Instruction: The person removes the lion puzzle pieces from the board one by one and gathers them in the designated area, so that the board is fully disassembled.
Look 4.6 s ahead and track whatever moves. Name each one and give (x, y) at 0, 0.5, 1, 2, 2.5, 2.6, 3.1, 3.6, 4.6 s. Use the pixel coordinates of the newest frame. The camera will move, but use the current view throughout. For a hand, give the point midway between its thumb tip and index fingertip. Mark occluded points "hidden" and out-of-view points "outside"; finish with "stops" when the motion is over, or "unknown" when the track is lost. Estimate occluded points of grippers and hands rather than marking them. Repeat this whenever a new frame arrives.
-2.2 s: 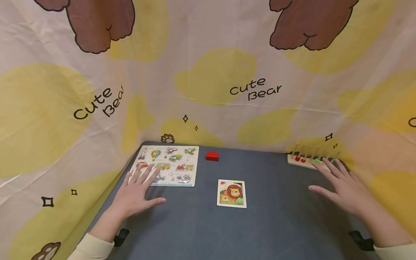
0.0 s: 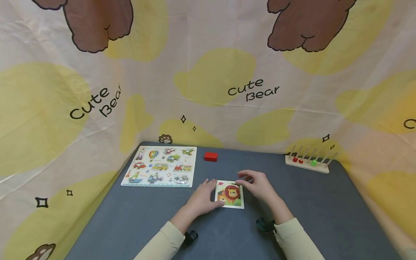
white puzzle piece with pink flower: (222, 186) (222, 186) (222, 185) (222, 185) (221, 184) (221, 182) (230, 176) (239, 174) (258, 180)
right hand: (235, 180) (221, 183) (218, 185) (218, 186) (216, 183) (216, 181) (226, 173) (236, 172) (255, 176)

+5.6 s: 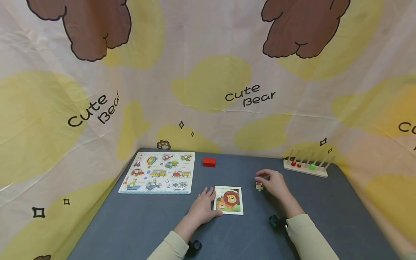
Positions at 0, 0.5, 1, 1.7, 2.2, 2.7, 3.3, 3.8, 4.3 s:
white puzzle piece with brown mane top: (229, 192) (229, 192) (229, 192) (228, 191) (228, 191) (228, 190) (229, 186) (237, 181) (247, 181)
right hand: (254, 177) (244, 179) (234, 183) (220, 191) (220, 194) (220, 192) (225, 185) (235, 181) (245, 181)

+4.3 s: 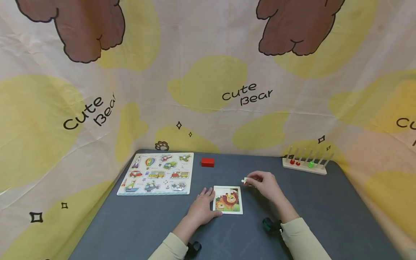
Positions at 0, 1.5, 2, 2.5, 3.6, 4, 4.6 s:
white puzzle piece with brown mane top: (246, 181) (269, 185) stops
right hand: (244, 180) (268, 183) (265, 178) (256, 180) (237, 186) (229, 192) (228, 196)

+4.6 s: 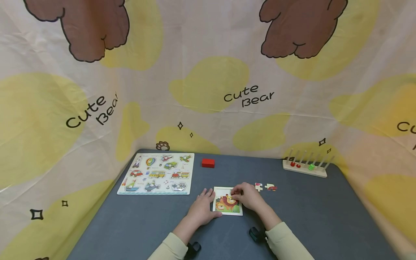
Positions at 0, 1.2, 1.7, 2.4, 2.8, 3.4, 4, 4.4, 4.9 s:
corner puzzle piece with mane and leaves: (235, 193) (257, 183) (274, 183) (281, 189) stops
right hand: (229, 197) (254, 182) (271, 181) (280, 182) (271, 175) (254, 177) (226, 187) (217, 197) (214, 200)

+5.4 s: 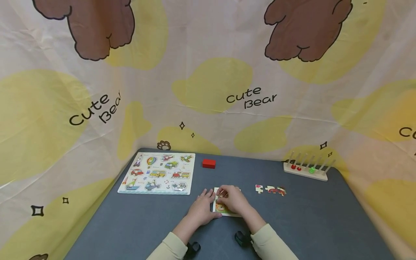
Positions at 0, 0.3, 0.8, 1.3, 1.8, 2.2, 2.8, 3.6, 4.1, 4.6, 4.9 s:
puzzle piece with lion cub's head top: (220, 199) (221, 196) (237, 192) (253, 193) (258, 197) stops
right hand: (214, 198) (218, 192) (233, 190) (252, 191) (258, 196) (258, 197) (254, 191) (236, 194) (223, 199) stops

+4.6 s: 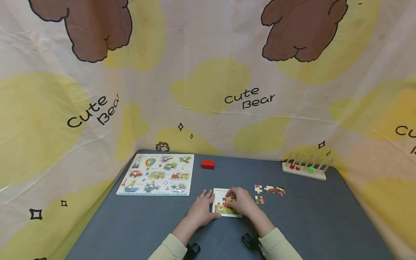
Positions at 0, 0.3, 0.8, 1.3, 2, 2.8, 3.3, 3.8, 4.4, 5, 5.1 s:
red-brown puzzle piece with lion's mane: (227, 201) (227, 200) (238, 194) (260, 195) (272, 200) (272, 200) (273, 200) (273, 200) (273, 200) hidden hidden
puzzle piece with lion's cheek and greenery: (235, 203) (235, 203) (235, 203) (235, 203) (235, 203) (235, 203) (235, 203) (234, 202) (234, 201) (253, 190) (259, 191)
right hand: (223, 201) (223, 200) (235, 191) (258, 194) (270, 198) (251, 193) (237, 197) (231, 204) (232, 201) (252, 191) (258, 192)

